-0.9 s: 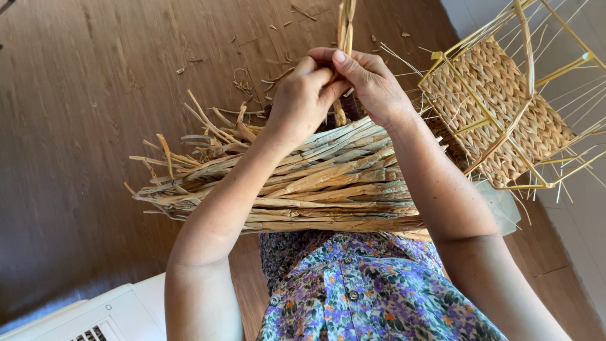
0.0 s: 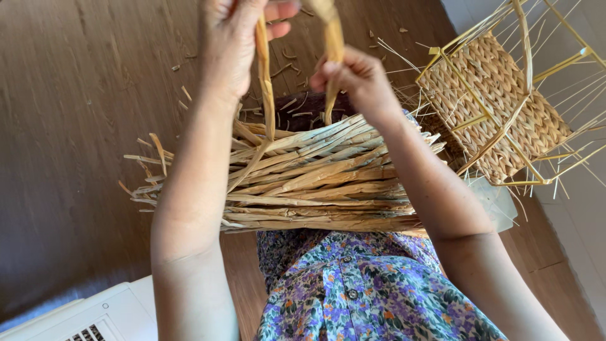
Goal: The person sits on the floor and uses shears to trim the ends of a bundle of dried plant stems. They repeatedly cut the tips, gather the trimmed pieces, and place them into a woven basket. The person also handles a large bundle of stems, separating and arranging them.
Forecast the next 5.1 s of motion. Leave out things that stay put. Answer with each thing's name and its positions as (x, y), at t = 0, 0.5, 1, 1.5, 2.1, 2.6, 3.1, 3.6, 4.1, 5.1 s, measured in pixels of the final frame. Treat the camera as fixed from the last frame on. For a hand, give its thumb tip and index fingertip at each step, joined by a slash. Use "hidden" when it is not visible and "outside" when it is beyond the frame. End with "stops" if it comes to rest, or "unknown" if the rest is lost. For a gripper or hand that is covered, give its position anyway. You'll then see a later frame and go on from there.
large bundle of dried stems: (303, 180) (303, 180) (303, 180) (303, 180) (303, 180) (303, 180) (303, 180) (301, 174) (304, 191) (302, 196)
thick pale dried stem: (333, 43) (295, 72) (252, 79) (287, 114) (306, 107) (275, 135) hidden hidden hidden hidden
right hand: (328, 63)/(319, 66) (291, 115)/(281, 74) (284, 131)/(273, 115) (306, 125)/(292, 109) (319, 112)/(315, 89) (355, 135)/(350, 112) (340, 182)/(331, 162) (344, 189)/(337, 164) (309, 124)/(317, 122) (325, 152)/(332, 159)

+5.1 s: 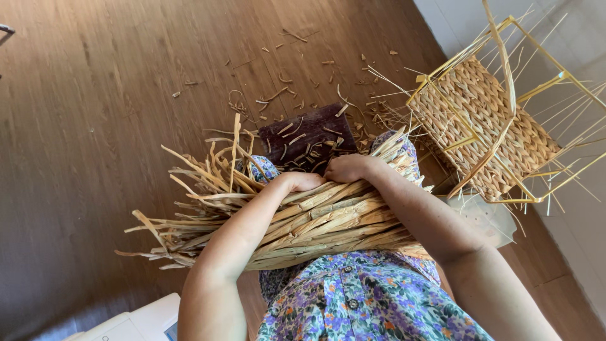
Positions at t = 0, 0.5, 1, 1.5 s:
left hand: (334, 186)/(334, 192) (330, 186)/(331, 193) (329, 193)/(326, 202) (340, 189)/(336, 196)
right hand: (325, 175)/(331, 180) (327, 183)/(334, 187) (423, 124)/(417, 101) (509, 105)/(506, 97)

